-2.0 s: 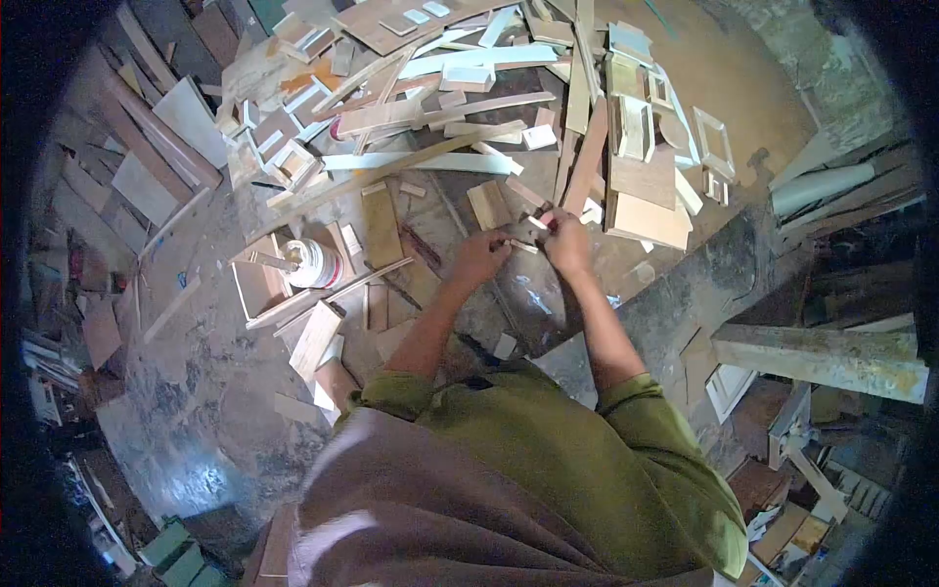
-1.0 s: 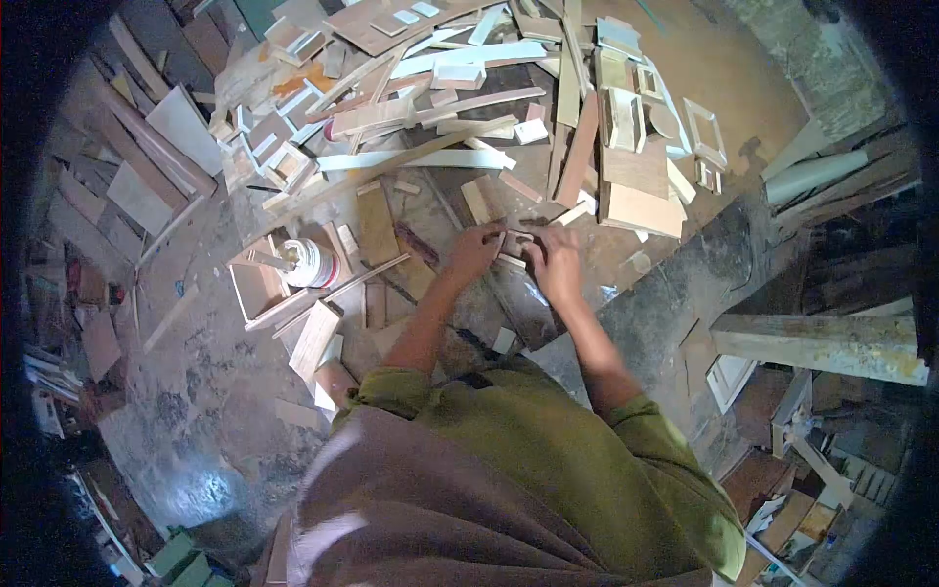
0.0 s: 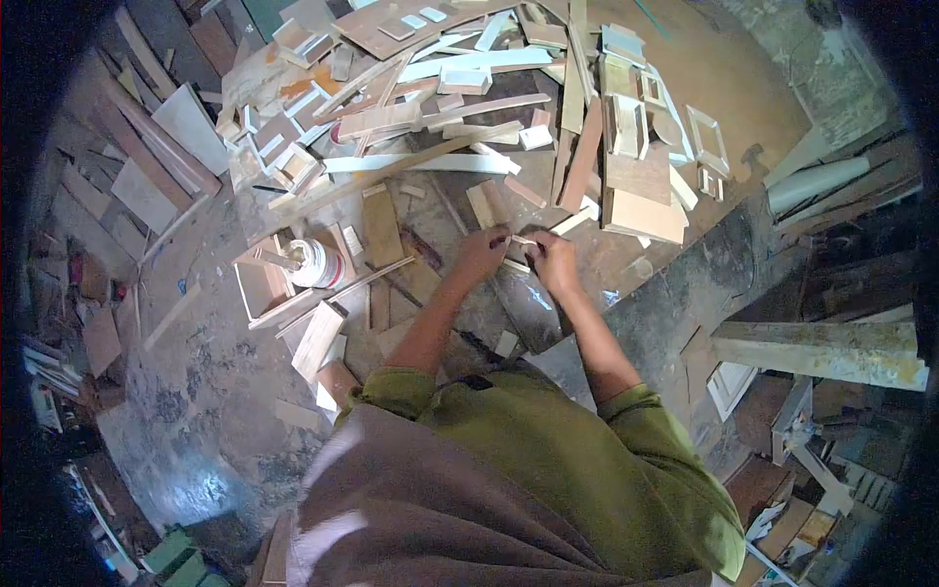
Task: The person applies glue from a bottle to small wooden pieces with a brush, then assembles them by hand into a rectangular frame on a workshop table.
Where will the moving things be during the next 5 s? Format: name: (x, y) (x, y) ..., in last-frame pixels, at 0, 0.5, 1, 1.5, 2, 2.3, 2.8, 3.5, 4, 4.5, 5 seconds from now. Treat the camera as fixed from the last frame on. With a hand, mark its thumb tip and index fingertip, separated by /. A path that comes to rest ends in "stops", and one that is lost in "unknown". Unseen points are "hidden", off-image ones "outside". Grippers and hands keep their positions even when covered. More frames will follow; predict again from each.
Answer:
small plywood piece: (505, 249) (504, 250) (508, 248) (506, 251) (506, 249) (504, 251) (502, 248) (501, 249) (491, 287) (488, 316) (468, 337)
small plywood piece: (516, 266) (516, 266) (516, 266) (516, 266) (516, 266) (516, 266) (514, 263) (513, 266) (511, 292) (510, 322) (492, 346)
left hand: (505, 245)/(508, 232) (506, 244)/(508, 231) (505, 246)/(507, 232) (505, 244)/(505, 232) (506, 243)/(507, 234) (507, 244)/(508, 231) (507, 244)/(504, 230) (505, 254)/(501, 232) (498, 311)/(482, 274) (504, 337)/(484, 298) (488, 358)/(458, 322)
right hand: (529, 247)/(529, 238) (527, 248)/(529, 240) (531, 256)/(534, 247) (534, 252)/(525, 240) (530, 251)/(522, 238) (526, 253)/(519, 231) (522, 271)/(524, 258) (523, 271)/(519, 259) (515, 301)/(508, 287) (518, 330)/(508, 316) (501, 349)/(489, 338)

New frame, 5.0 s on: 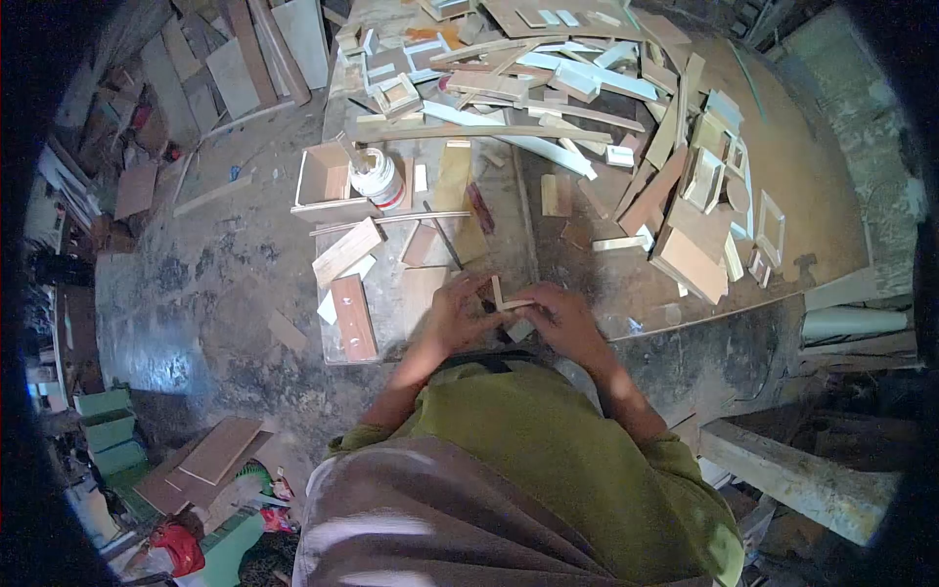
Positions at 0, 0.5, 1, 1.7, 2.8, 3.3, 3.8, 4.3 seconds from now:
glue brush with long wooden handle: (354, 154) (354, 154) (354, 154) (364, 146) (431, 136) (430, 138) (431, 167) (608, 257)
small plywood piece: (496, 292) (466, 280) (415, 240) (352, 217) (352, 208) (379, 220) (362, 229) (500, 238)
small plywood piece: (516, 305) (488, 298) (557, 247) hidden hidden (565, 251) stops
left hand: (506, 319)/(493, 274) (473, 308)/(468, 257) (426, 261)/(410, 218) (369, 234)/(347, 205) (367, 223)/(350, 193) (392, 239)/(377, 207) (374, 248)/(366, 213) (498, 246)/(507, 231)
right hand: (524, 311)/(517, 296) (489, 305)/(483, 291) (561, 233)/(563, 219) (360, 148)/(369, 144) (479, 123)/(476, 114) (475, 137)/(473, 133) (494, 172)/(489, 164) (655, 312)/(656, 299)

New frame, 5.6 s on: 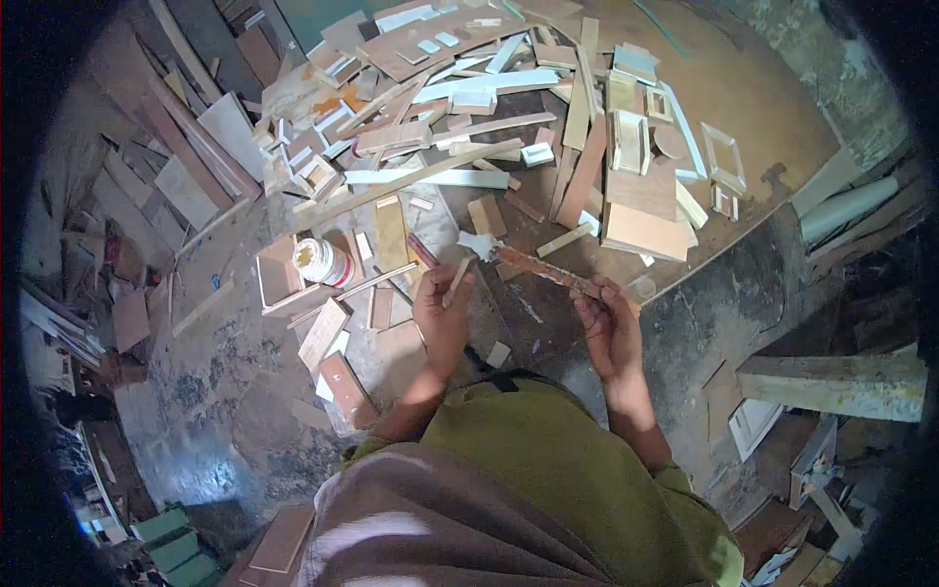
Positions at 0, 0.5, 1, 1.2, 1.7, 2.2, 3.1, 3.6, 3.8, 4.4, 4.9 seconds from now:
glue brush with long wooden handle: (534, 266) (529, 268) (529, 281) (531, 279) (534, 276) (532, 283) (465, 277) (445, 288) (438, 291) (434, 288) (439, 276)
small plywood piece: (459, 274) (446, 267) (433, 264) (435, 262) (433, 256) (436, 259) (364, 265) (354, 268) (352, 270) (351, 266) (350, 258)
left hand: (467, 279)/(458, 274) (453, 272)/(441, 267) (443, 264)/(432, 263) (441, 264)/(432, 263) (440, 267)/(427, 266) (444, 270)/(430, 266) (372, 277)/(357, 277) (366, 276)/(350, 275) (364, 275)/(347, 274) stops
right hand: (610, 291)/(598, 282) (594, 301)/(584, 286) (577, 319)/(570, 302) (575, 318)/(568, 302) (581, 322)/(576, 306) (579, 330)/(576, 315) (516, 325)/(512, 308) (497, 334)/(490, 321) (494, 336)/(487, 323) (490, 336)/(483, 318) (493, 324)/(486, 306)

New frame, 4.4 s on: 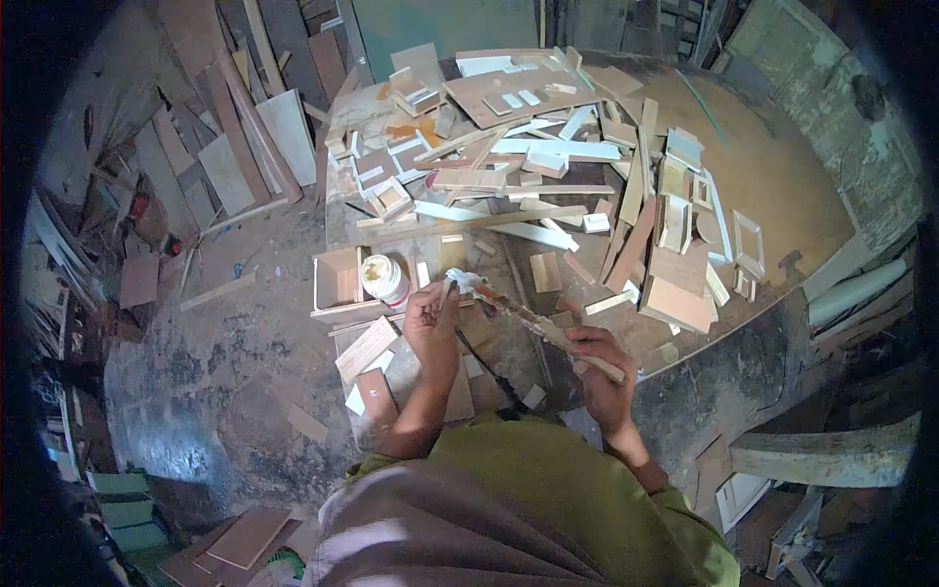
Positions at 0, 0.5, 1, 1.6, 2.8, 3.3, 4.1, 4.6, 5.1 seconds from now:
glue brush with long wooden handle: (536, 323) (537, 314) (536, 317) (528, 327) (544, 296) (505, 310) (517, 291) (523, 275) (508, 280)
small plywood piece: (446, 291) (447, 283) (444, 286) (442, 291) (455, 297) (425, 295) (425, 283) (421, 283) (425, 265)
left hand: (454, 300)/(442, 293) (450, 300)/(438, 298) (449, 303)/(435, 300) (451, 306)/(436, 300) (458, 304)/(449, 298) (433, 297)/(423, 295) (427, 295)/(419, 292) (416, 287)/(421, 279) (407, 273)/(420, 266)
right hand: (577, 369)/(572, 353) (575, 360)/(573, 345) (573, 364)/(571, 350) (565, 370)/(564, 354) (604, 317)/(596, 307) (547, 348)/(543, 332) (563, 320)/(558, 310) (593, 309)/(586, 297) (579, 332)/(571, 317)

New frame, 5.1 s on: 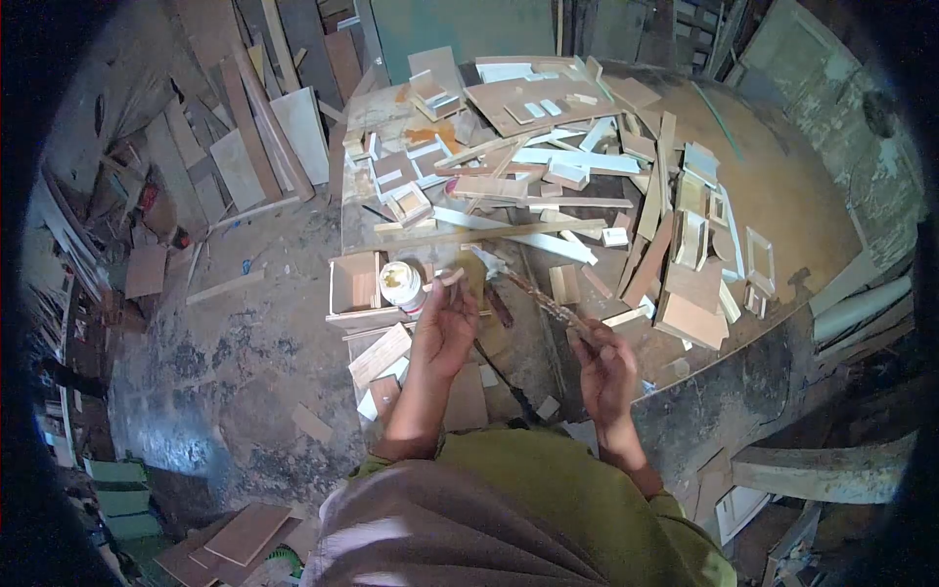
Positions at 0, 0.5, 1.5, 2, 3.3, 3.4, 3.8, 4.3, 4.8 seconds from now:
glue brush with long wooden handle: (537, 296) (529, 320) (527, 329) (530, 326) (525, 334) (527, 326) (534, 320) (527, 327) (535, 318)
right hand: (606, 350)/(597, 336) (569, 368)/(563, 354) (572, 381)/(566, 370) (573, 379)/(567, 368) (563, 387)/(556, 376) (566, 382)/(559, 373) (572, 378)/(564, 363) (564, 385)/(554, 371) (569, 376)/(562, 361)

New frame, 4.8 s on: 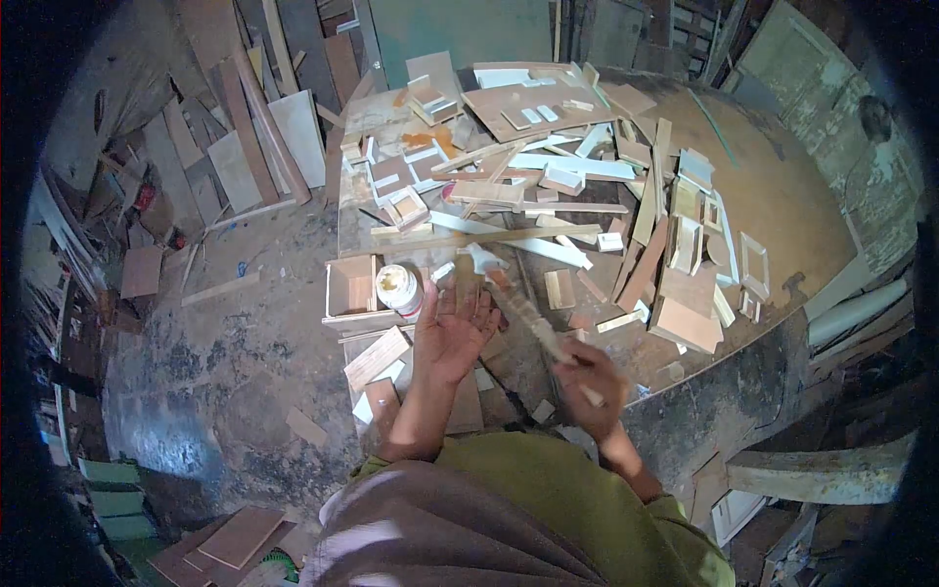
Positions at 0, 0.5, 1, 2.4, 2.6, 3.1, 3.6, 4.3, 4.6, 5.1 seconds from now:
glue brush with long wooden handle: (531, 320) (524, 306) (524, 304) (529, 300) (521, 310) (528, 289) (400, 262) (392, 272) stops
small plywood piece: (442, 273) (445, 278) (449, 279) (442, 277) (443, 279) (430, 292) (372, 347) (467, 338) (520, 351) (555, 352)
small plywood piece: hidden hidden hidden hidden hidden hidden hidden (566, 326) (570, 338) (580, 345)
left hand: (426, 287)/(453, 280) (432, 292)/(452, 284) (436, 291)/(458, 281) (429, 292)/(454, 281) (430, 292)/(456, 283) (411, 306)/(436, 296) (391, 356)/(374, 340) (473, 355)/(461, 336) (526, 366)/(520, 350) (560, 366)/(555, 347)
right hand: (565, 377)/(558, 363) (598, 328)/(586, 323) (593, 325)/(580, 320) (594, 328)/(584, 317) (593, 329)/(578, 320) (599, 318)/(584, 312) (406, 232)/(417, 243) (567, 316)/(568, 309) (581, 340)/(575, 325) (586, 351)/(588, 335)

